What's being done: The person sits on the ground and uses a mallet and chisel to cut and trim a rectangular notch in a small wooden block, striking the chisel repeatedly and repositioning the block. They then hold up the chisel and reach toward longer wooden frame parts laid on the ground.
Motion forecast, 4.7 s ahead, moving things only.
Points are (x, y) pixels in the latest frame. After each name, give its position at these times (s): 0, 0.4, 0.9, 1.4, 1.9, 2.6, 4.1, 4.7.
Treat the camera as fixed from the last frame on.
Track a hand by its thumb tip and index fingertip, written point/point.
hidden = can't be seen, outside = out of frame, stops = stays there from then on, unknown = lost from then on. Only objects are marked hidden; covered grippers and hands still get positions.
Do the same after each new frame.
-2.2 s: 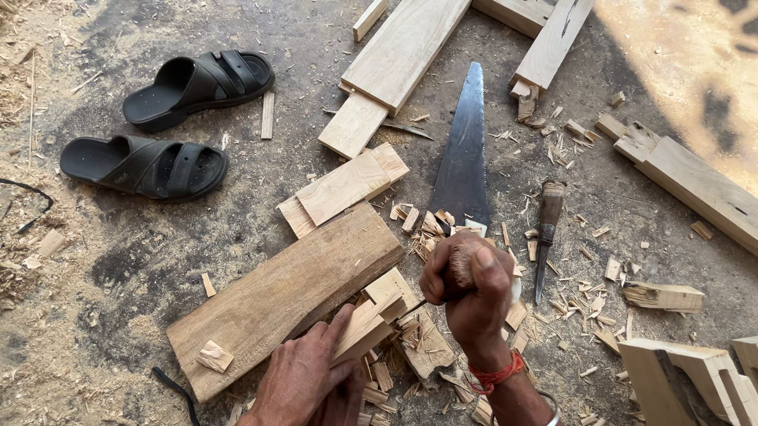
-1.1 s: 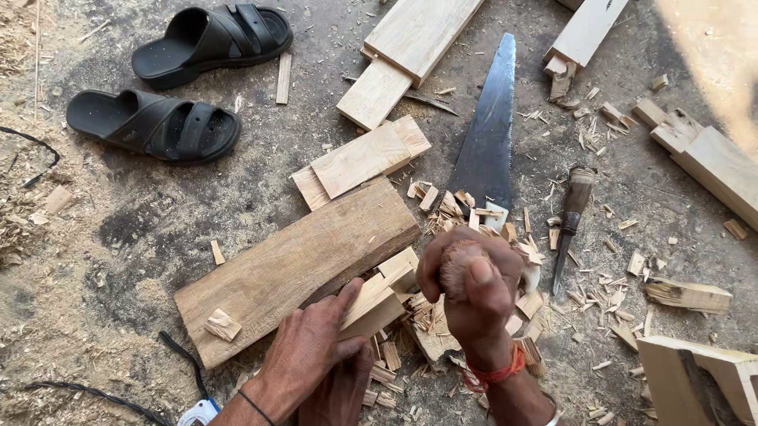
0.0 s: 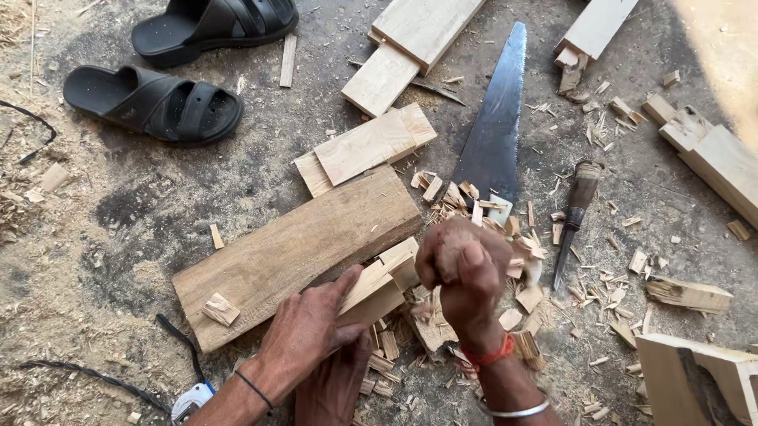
wooden-handled chisel with frayed end: (452, 258) (471, 258) (539, 280) (469, 262) (505, 268) (528, 272) (478, 259) (489, 253)
small pale wooden block with tenon: (367, 298) (368, 298) (367, 299) (367, 296) (367, 296) (367, 299) (368, 299) (336, 301)
left hand: (364, 340)/(359, 267) (363, 335)/(358, 263) (363, 335)/(359, 264) (364, 337)/(360, 265) (363, 337)/(357, 268) (364, 335)/(359, 264) (361, 333)/(350, 272) (405, 393)/(421, 332)
right hand: (525, 262)/(455, 254) (529, 252)/(460, 252) (566, 290)/(479, 267) (553, 271)/(472, 241) (554, 267)/(462, 255) (548, 273)/(469, 254) (509, 245)/(460, 242) (512, 245)/(466, 247)

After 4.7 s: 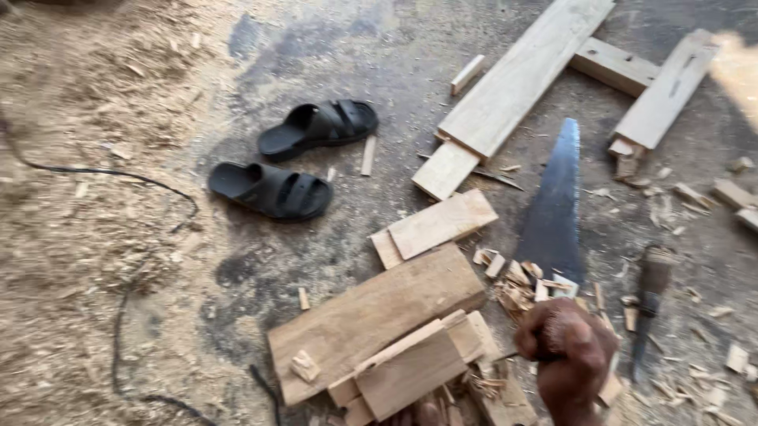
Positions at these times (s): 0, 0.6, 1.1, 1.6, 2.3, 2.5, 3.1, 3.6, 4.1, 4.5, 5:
wooden-handled chisel with frayed end: (557, 333) (557, 334) (560, 335) (558, 337) (553, 335) (550, 336) (554, 330) (555, 335) (566, 339) (559, 361) (531, 356)
small pale wooden block with tenon: (406, 372) (406, 372) (406, 372) (406, 372) (419, 389) (413, 391) (410, 392) (420, 379) (424, 376) stops
right hand: (580, 326)/(532, 325) (585, 324)/(544, 321) (590, 326)/(541, 329) (588, 324)/(543, 322) (580, 330)/(528, 330) (579, 331)/(527, 328) (580, 324)/(529, 326) (583, 330)/(529, 329) (601, 337)/(536, 333) (593, 363)/(542, 317) (584, 353)/(515, 310)

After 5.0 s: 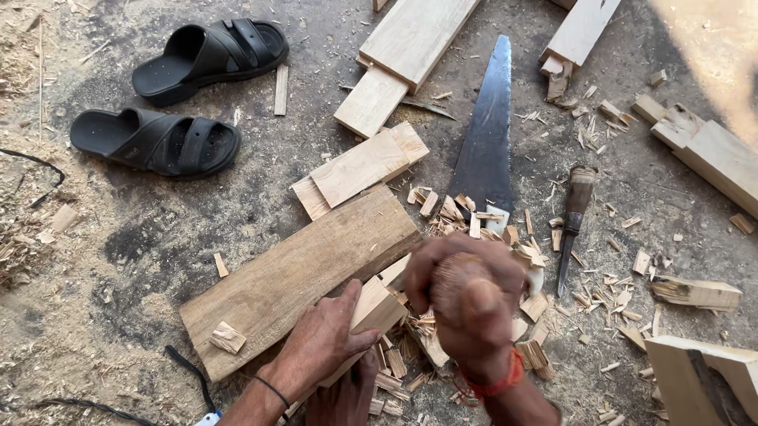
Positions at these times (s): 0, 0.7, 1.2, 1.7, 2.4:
wooden-handled chisel with frayed end: (451, 288) (446, 269) (526, 309) (431, 281) (441, 248)
right hand: (503, 277)/(435, 240) (498, 275)/(434, 255) (515, 300)/(455, 281) (476, 270)/(419, 252) (464, 229)/(428, 250)

